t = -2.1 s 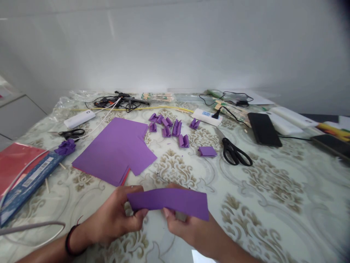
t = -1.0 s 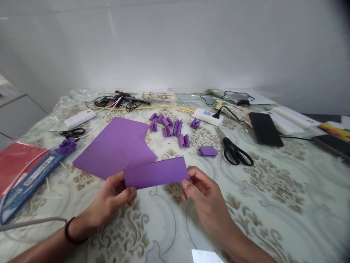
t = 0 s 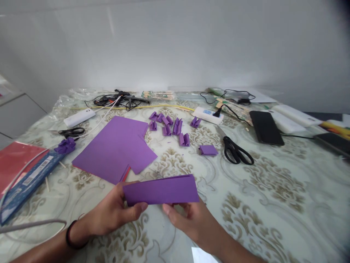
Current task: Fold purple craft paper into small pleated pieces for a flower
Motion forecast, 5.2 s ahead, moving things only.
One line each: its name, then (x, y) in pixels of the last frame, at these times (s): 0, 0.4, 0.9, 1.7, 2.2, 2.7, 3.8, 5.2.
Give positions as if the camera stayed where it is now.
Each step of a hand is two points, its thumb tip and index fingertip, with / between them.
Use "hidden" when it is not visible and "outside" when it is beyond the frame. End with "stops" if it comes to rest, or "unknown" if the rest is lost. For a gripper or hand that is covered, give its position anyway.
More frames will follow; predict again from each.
purple paper strip: (161, 191) (160, 193) (170, 187) (178, 173) (161, 188) (157, 176) (157, 177) (153, 204)
left hand: (148, 203)/(151, 203) (147, 210)/(149, 208) (143, 197)/(148, 196) (137, 183)/(132, 186) (151, 200)/(149, 207) (141, 190)/(139, 201) (142, 186)/(136, 201) (145, 200)/(151, 195)
right hand: (161, 204)/(167, 211) (159, 208)/(165, 212) (166, 200)/(175, 212) (174, 186)/(182, 194) (165, 198)/(173, 206) (173, 185)/(177, 190) (175, 177)/(169, 168) (170, 202)/(156, 200)

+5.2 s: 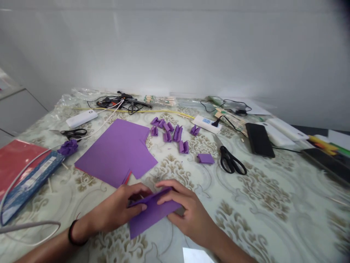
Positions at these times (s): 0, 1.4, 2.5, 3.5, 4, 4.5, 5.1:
purple paper strip: (154, 209) (150, 209) (151, 199) (154, 211) (157, 213) (158, 211) (155, 207)
left hand: (147, 205)/(152, 200) (151, 210)/(154, 202) (144, 190)/(146, 174) (151, 206)/(146, 212) (152, 209)/(154, 194) (157, 210)/(162, 191) (152, 203)/(158, 189)
right hand: (170, 208)/(157, 206) (160, 216)/(149, 212) (160, 204)/(161, 221) (157, 205)/(159, 211) (161, 201)/(168, 209) (162, 199)/(170, 210) (161, 196)/(168, 207)

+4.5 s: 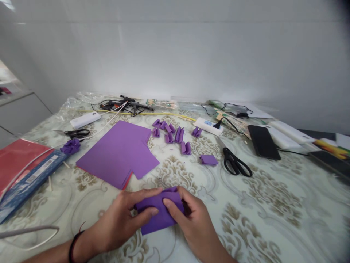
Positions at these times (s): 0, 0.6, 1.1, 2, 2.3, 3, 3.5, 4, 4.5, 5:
purple paper strip: (160, 210) (157, 207) (157, 207) (159, 213) (159, 214) (160, 219) (160, 219) (160, 219) (161, 219) (160, 216)
left hand: (158, 209)/(164, 190) (154, 202)/(160, 188) (154, 202)/(160, 189) (155, 208)/(163, 193) (156, 209)/(164, 195) (156, 208)/(167, 196) (155, 210)/(166, 196) (155, 210)/(166, 197) (155, 210)/(167, 196) (154, 206)/(166, 194)
right hand: (164, 197)/(173, 210) (163, 194)/(170, 207) (164, 194)/(174, 209) (162, 200)/(163, 209) (157, 206)/(162, 209) (157, 207)/(169, 214) (159, 204)/(167, 212) (159, 204)/(167, 213) (158, 205)/(167, 213) (160, 202)/(165, 210)

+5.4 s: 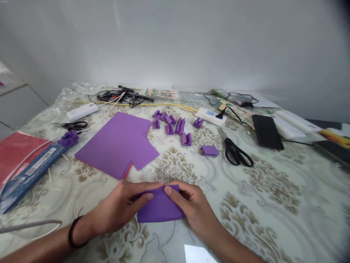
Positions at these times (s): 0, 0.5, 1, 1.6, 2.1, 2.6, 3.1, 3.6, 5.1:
purple paper strip: (159, 204) (159, 202) (159, 198) (159, 197) (159, 197) (159, 198) (157, 197) (157, 197) (156, 202)
left hand: (154, 195)/(166, 184) (152, 193)/(167, 188) (149, 193)/(166, 184) (149, 193)/(163, 185) (151, 187)/(157, 179) (150, 187)/(158, 180) (148, 184)/(156, 179) (149, 184)/(157, 179) (149, 191)/(164, 189)
right hand: (162, 186)/(159, 195) (165, 183)/(162, 188) (168, 181)/(170, 195) (167, 182)/(170, 196) (167, 183)/(174, 199) (167, 183)/(174, 199) (165, 183)/(178, 198) (166, 184)/(178, 198) (162, 189)/(167, 200)

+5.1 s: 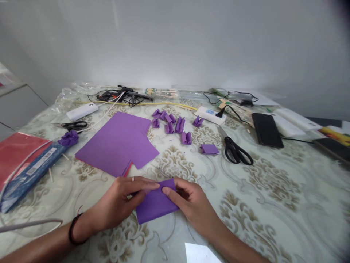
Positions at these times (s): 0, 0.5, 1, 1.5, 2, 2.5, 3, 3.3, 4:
purple paper strip: (156, 200) (153, 188) (151, 184) (152, 185) (155, 187) (156, 189) (158, 193) (156, 186) (156, 197)
left hand: (149, 190)/(164, 188) (142, 182)/(155, 176) (141, 178)/(152, 171) (142, 178)/(153, 172) (144, 182)/(154, 173) (146, 183)/(155, 175) (147, 184)/(155, 171) (152, 187)/(152, 173) (154, 189)/(151, 196)
right hand: (162, 187)/(168, 199) (162, 182)/(168, 201) (168, 177)/(166, 196) (165, 181)/(160, 203) (162, 186)/(158, 211) (156, 194)/(154, 218) (151, 202)/(153, 208) (164, 184)/(172, 202) (164, 185)/(172, 202)

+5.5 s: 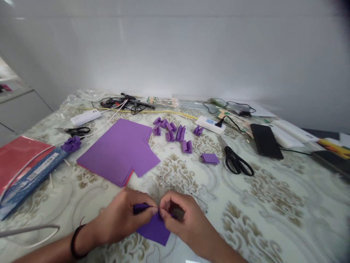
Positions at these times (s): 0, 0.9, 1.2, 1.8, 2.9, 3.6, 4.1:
purple paper strip: (153, 222) (154, 216) (155, 221) (146, 203) (155, 208) (162, 200) (161, 207)
left hand: (156, 208)/(158, 217) (156, 202)/(158, 207) (156, 206)/(157, 212) (149, 183)/(145, 191) (154, 198)/(154, 202) (158, 200)/(155, 209) (160, 209)/(153, 207)
right hand: (160, 211)/(163, 216) (162, 206)/(165, 214) (161, 208)/(164, 216) (168, 207)/(157, 195) (166, 196)/(181, 212) (172, 183)/(174, 193) (168, 190)/(172, 199)

